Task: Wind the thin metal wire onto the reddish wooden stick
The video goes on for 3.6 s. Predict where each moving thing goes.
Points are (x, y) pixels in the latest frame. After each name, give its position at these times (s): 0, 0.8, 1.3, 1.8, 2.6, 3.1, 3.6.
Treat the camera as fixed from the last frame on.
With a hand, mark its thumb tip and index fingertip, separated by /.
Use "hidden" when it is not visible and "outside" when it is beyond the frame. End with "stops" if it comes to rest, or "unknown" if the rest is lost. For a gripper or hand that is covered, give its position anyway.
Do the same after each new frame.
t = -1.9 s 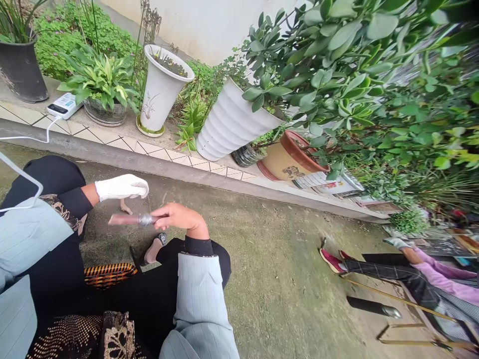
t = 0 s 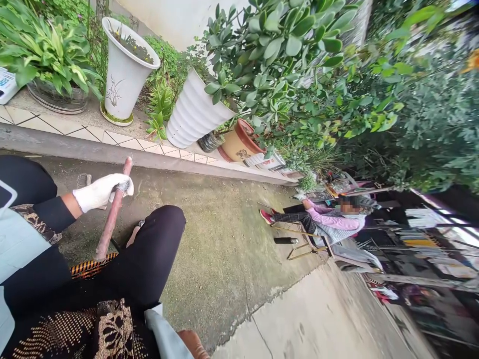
reddish wooden stick with wire coil: (115, 209) (109, 235) (119, 241) (113, 251) (113, 249) stops
black smartphone: hidden (248, 336) (184, 239) (182, 265) (189, 354) outside outside
thin metal wire: (122, 187) (126, 217) (133, 220) (132, 233) (132, 227) (132, 230) (131, 232)
left hand: (131, 179)/(130, 193) (136, 215)/(130, 227) (141, 214)/(141, 226) (143, 224)/(145, 238) (144, 222)/(144, 235) unknown

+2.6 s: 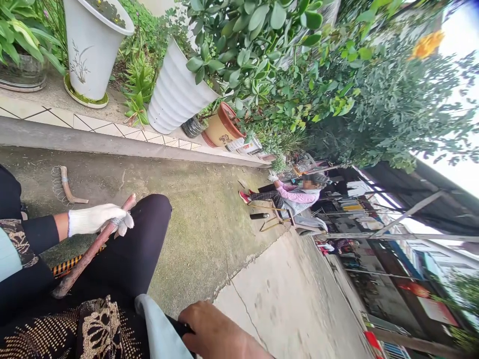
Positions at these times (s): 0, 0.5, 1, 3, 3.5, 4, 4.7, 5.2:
reddish wooden stick with wire coil: (96, 246) (94, 246) (92, 246) (100, 198) (94, 180) (97, 171) (132, 161) (134, 163)
black smartphone: (180, 329) (180, 335) (181, 341) hidden hidden hidden hidden hidden
thin metal wire: (116, 221) (116, 224) (115, 227) (109, 181) (100, 161) (97, 156) (122, 158) (121, 170)

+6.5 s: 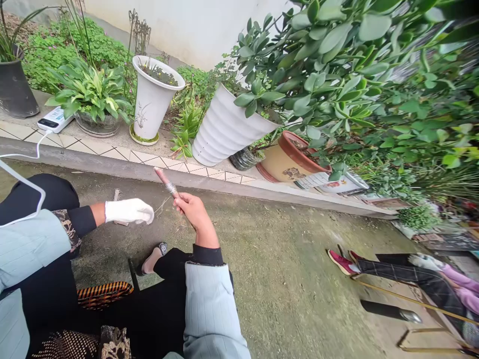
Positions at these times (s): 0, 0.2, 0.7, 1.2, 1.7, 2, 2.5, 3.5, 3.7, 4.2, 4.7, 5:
reddish wooden stick with wire coil: (174, 193) (160, 217) (182, 195) (145, 240) (161, 202) (141, 241) (167, 201) (154, 228) (140, 232) (163, 210) (165, 198) (170, 199)
thin metal wire: (161, 205) (156, 216) (162, 203) (148, 221) (155, 215) (146, 224) (157, 214) (149, 221) (144, 214) (155, 217) (154, 197) (159, 211)
left hand: (151, 219)/(147, 224) (148, 221)/(143, 226) (148, 218)/(143, 222) (148, 205)/(144, 210) (148, 221)/(142, 226) (147, 213)/(141, 216) (147, 223)/(141, 227) (145, 213)/(141, 217) (144, 202)/(142, 205) (146, 222)/(141, 228) (146, 203)/(143, 208) (147, 221)/(142, 226)
right hand: (174, 203)/(169, 202) (165, 221)/(164, 223) (178, 197)/(173, 196) (155, 243)/(155, 245) (163, 211)/(165, 210) (154, 243)/(153, 243) (169, 208)/(170, 208) (156, 234)/(157, 232) (151, 235)/(151, 236) (165, 215)/(166, 215) (167, 210)/(164, 210) (171, 206)/(170, 206)

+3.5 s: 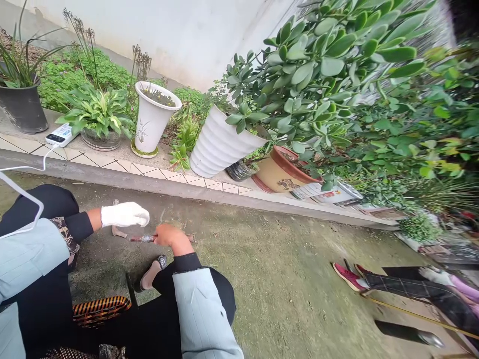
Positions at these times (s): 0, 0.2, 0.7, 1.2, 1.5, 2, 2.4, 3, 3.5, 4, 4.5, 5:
reddish wooden stick with wire coil: (153, 238) (140, 242) (162, 220) (164, 208) (169, 209) (155, 222) (163, 213) (176, 204) (139, 246) (171, 205) (153, 222) (150, 240)
thin metal wire: (148, 231) (144, 224) (155, 227) (153, 207) (158, 221) (150, 219) (156, 224) (159, 218) (143, 228) (158, 218) (148, 218) (148, 232)
left hand: (145, 223)/(141, 227) (144, 212)/(141, 215) (146, 232)/(141, 238) (146, 213)/(142, 218) (147, 231)/(141, 236) (145, 216)/(141, 221) (147, 229)/(142, 234) (150, 229)/(145, 233) (144, 215)/(139, 219) (146, 229)/(142, 233) (143, 220)/(139, 224) (144, 226)/(138, 229)
right hand: (155, 244)/(156, 243) (150, 245)/(150, 246) (164, 226)/(165, 225) (166, 220)/(163, 220) (170, 217)/(169, 217) (160, 231)/(157, 231) (164, 222)/(163, 223) (175, 209)/(173, 209) (148, 250)/(148, 251) (172, 213)/(170, 213) (157, 231)/(155, 231) (156, 244)/(156, 244)

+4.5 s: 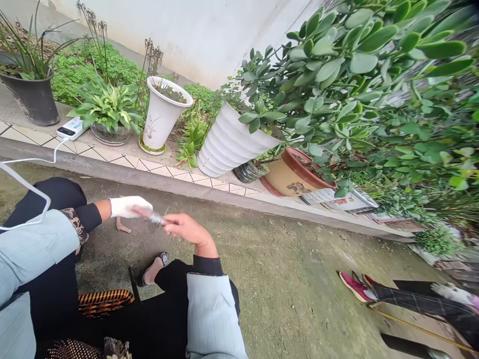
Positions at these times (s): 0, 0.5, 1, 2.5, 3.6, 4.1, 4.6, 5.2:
reddish wooden stick with wire coil: (159, 219) (155, 237) (178, 203) (147, 245) (171, 207) (150, 234) (172, 209) (164, 228)
thin metal wire: (154, 215) (154, 229) (164, 214) (151, 226) (157, 209) (145, 232) (158, 222) (153, 223)
left hand: (150, 217)/(145, 221) (150, 223)/(144, 226) (153, 227)/(149, 231) (150, 214)/(146, 218) (143, 214)/(139, 217) (136, 231)/(132, 234) (144, 233)/(139, 236) (143, 224)/(140, 229)
right hand: (163, 229)/(161, 228) (161, 241)/(161, 241) (177, 210)/(175, 211) (158, 249)/(154, 249) (170, 210)/(167, 212) (154, 240)/(153, 242) (172, 218)/(170, 218) (166, 239)/(159, 233)

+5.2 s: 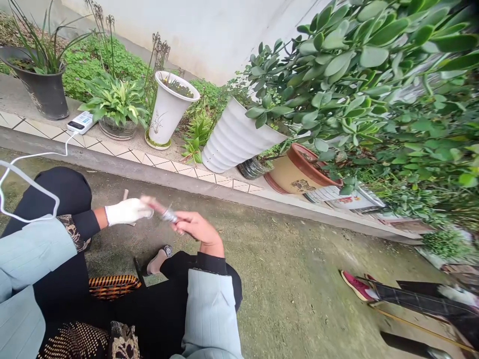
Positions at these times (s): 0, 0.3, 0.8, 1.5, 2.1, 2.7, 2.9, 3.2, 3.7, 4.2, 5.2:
reddish wooden stick with wire coil: (171, 217) (176, 202) (148, 242) (153, 240) (172, 213) (184, 203) (173, 211) (158, 240) (177, 203) (152, 247) (169, 215)
thin metal wire: (160, 213) (164, 216) (150, 224) (153, 222) (163, 222) (169, 213) (165, 221) (157, 224) (167, 214) (154, 233) (161, 212)
left hand: (151, 214)/(147, 219) (153, 229)/(148, 235) (149, 211)/(145, 215) (149, 206)/(147, 211) (154, 229)/(149, 233) (157, 229)/(153, 235) (157, 230)/(153, 235) (154, 213)/(151, 218) (156, 224)/(152, 229) (155, 221)/(149, 225) (156, 213)/(151, 217)
right hand: (174, 227)/(167, 222) (177, 210)/(175, 209) (159, 246)/(155, 248) (164, 245)/(157, 244) (176, 221)/(172, 221) (183, 209)/(179, 204) (176, 219)/(172, 219) (168, 244)/(162, 242) (179, 211)/(174, 209) (164, 246)/(159, 245) (173, 225)/(165, 217)

